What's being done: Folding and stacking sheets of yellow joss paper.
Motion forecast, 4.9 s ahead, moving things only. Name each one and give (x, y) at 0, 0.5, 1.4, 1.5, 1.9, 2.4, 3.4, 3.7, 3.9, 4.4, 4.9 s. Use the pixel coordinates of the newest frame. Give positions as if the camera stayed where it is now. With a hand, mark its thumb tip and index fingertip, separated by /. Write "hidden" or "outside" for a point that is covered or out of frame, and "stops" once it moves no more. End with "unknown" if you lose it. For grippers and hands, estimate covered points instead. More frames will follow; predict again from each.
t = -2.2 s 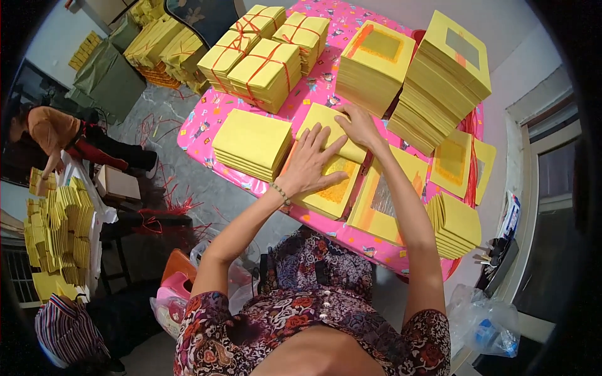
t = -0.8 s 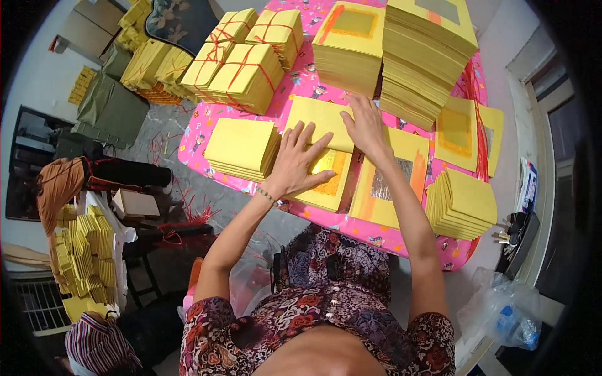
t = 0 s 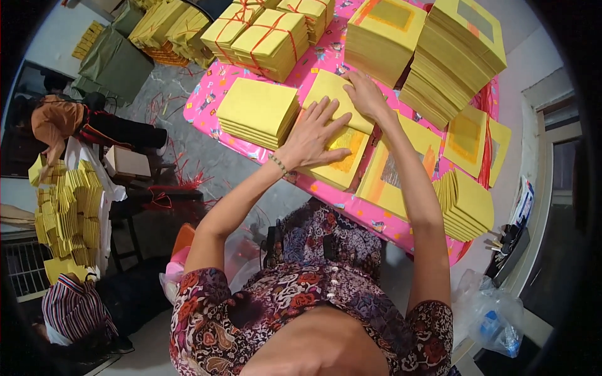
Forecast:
yellow joss paper sheet: (340, 101) (342, 99) (341, 102) (342, 102) (343, 101) (342, 101) (312, 102) (280, 89) (256, 100) (258, 112) (257, 113)
left hand: (348, 152)/(349, 114) (346, 151)/(348, 114) (341, 147)/(339, 111) (341, 147)/(339, 111) (339, 147)/(327, 108) (338, 139)/(326, 102) (307, 107)/(301, 93) (265, 129)/(260, 116) (271, 137)/(265, 126) (272, 140)/(263, 131) (265, 137)/(251, 123)
right hand: (346, 88)/(346, 77) (351, 151)/(354, 119) (347, 151)/(350, 120) (347, 151)/(350, 120) (343, 151)/(347, 120) (357, 130)/(356, 112) (351, 84)/(347, 76) (308, 68)/(303, 68) (285, 78)/(282, 78) (286, 92)/(288, 89) (287, 92)/(291, 88)

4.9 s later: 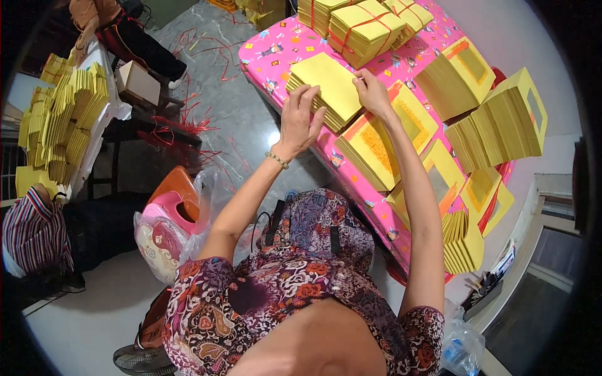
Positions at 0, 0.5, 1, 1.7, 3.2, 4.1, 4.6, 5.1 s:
yellow joss paper sheet: (328, 84) (328, 86) (328, 84) (337, 75) stops
yellow joss paper sheet: (390, 132) (390, 132) (390, 132) (390, 132) (393, 127) (398, 128) (404, 125) (407, 112)
left hand: (323, 110)/(316, 91) (321, 108)/(320, 96) (322, 102)/(317, 100) (331, 95)/(336, 84) (350, 139)/(346, 124) (359, 147)/(373, 135) (367, 135)/(381, 128) (397, 154)/(417, 130)
right hand: (354, 78)/(356, 76) (351, 78)/(352, 75) (353, 79)/(357, 73) (377, 175)/(387, 160) (386, 166)/(386, 163) (386, 166)/(386, 163) (395, 157)/(400, 150) (423, 114)/(424, 111)

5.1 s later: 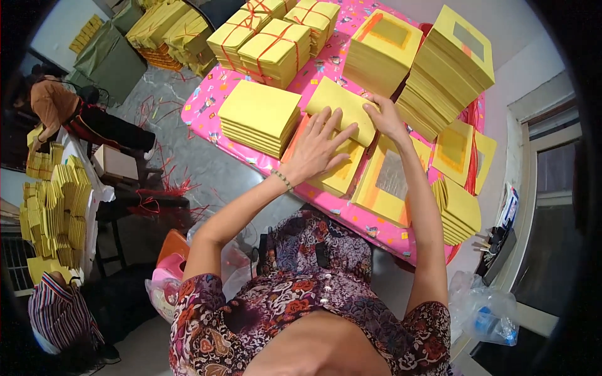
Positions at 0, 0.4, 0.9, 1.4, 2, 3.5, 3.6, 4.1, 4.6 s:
right hand: (363, 105)/(365, 101) (355, 98)/(357, 92) (345, 99)/(347, 95) (347, 102)/(350, 92) (344, 159)/(348, 131) (348, 155)/(346, 131) (349, 148)/(348, 126) (364, 128)/(364, 118) (367, 102)/(369, 88)

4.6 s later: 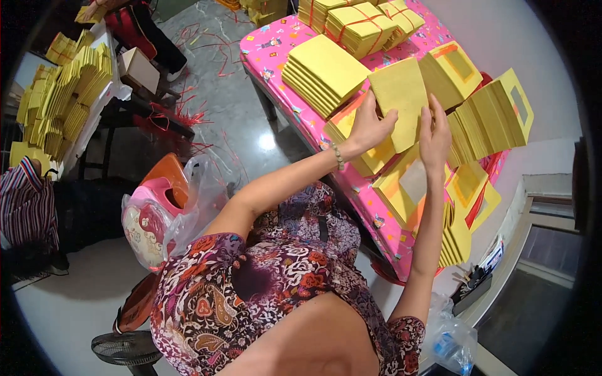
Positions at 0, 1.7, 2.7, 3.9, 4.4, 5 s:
yellow joss paper sheet: (401, 100) (332, 75) hidden hidden hidden hidden
stack of folded yellow joss paper: (324, 76) (324, 76) (324, 84) (339, 48) (346, 57) (352, 64)
left hand: (395, 110)/(386, 86) (341, 111)/(330, 84) (336, 80)/(298, 97) (348, 92)/(311, 59) (352, 103)/(316, 64) (350, 106)/(319, 67)
right hand: (426, 107)/(430, 97) (353, 65)/(349, 66) (350, 68)/(350, 64) (379, 72)/(381, 54) (359, 101)/(355, 84) (359, 104)/(357, 85)

